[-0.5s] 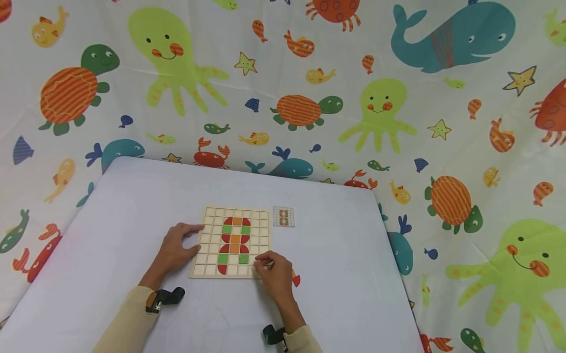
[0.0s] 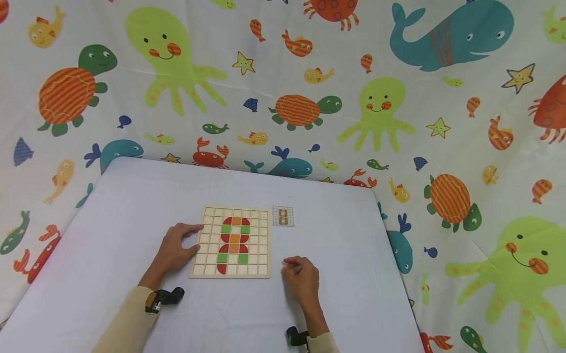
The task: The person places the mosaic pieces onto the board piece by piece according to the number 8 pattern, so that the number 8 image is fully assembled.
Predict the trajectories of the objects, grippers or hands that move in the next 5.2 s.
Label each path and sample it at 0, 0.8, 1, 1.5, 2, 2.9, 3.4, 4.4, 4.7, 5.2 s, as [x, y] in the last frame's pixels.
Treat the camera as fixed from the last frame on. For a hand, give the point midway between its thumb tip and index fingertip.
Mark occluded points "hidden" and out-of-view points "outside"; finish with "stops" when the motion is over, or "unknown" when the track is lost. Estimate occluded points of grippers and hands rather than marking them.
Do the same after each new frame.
orange square mosaic tile: [290, 272] [290, 272] [290, 272] [281, 271] [264, 265] [232, 268] stops
right hand: [279, 267] [287, 273] [285, 273] [278, 270] [260, 264] [229, 267] [227, 268] [282, 270] [296, 278] [289, 281]

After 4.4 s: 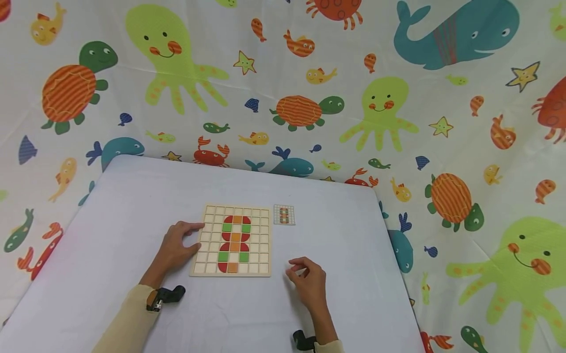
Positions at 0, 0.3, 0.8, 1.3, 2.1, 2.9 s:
red quarter-circle mosaic tile: [298, 280] [298, 280] [296, 279] [285, 279] [261, 264] [243, 266]
right hand: [283, 269] [297, 276] [290, 280] [281, 279] [258, 266] [239, 265]

